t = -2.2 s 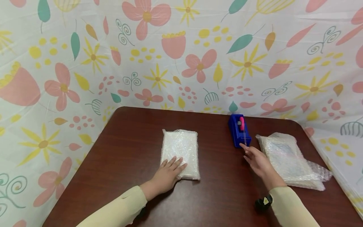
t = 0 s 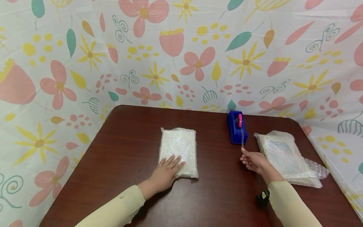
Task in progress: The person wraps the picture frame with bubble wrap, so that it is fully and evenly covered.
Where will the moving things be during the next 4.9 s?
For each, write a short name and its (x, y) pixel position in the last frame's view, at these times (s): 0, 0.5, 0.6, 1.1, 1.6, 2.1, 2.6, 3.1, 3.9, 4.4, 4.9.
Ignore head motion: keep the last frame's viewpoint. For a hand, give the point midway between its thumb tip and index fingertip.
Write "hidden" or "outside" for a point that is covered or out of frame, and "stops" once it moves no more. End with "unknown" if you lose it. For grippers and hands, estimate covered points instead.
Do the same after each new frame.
strip of clear tape: (242, 140) (241, 143) (241, 143) (240, 144) (242, 140) (242, 137) (242, 137) (242, 138) (242, 138) (239, 134) (202, 137)
right hand: (247, 152) (246, 152) (246, 152) (250, 154) (249, 139) (246, 136) (246, 138) unknown

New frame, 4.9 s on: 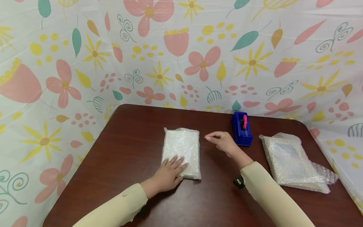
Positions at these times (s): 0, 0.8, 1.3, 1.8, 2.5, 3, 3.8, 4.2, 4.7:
strip of clear tape: (206, 138) (178, 146) (176, 149) (177, 150) (176, 151) (177, 151) (179, 150) stops
right hand: (212, 137) (183, 146) (180, 149) (180, 150) (179, 151) (179, 151) (184, 150) (186, 151) (190, 150)

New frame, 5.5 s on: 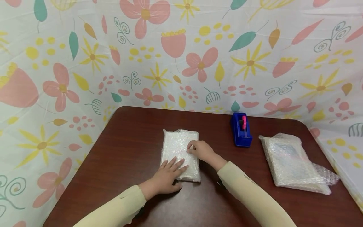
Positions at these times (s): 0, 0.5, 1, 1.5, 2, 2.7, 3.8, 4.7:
right hand: (193, 151) (195, 151) (196, 151) (198, 151) (199, 155) (201, 160) (197, 160) unknown

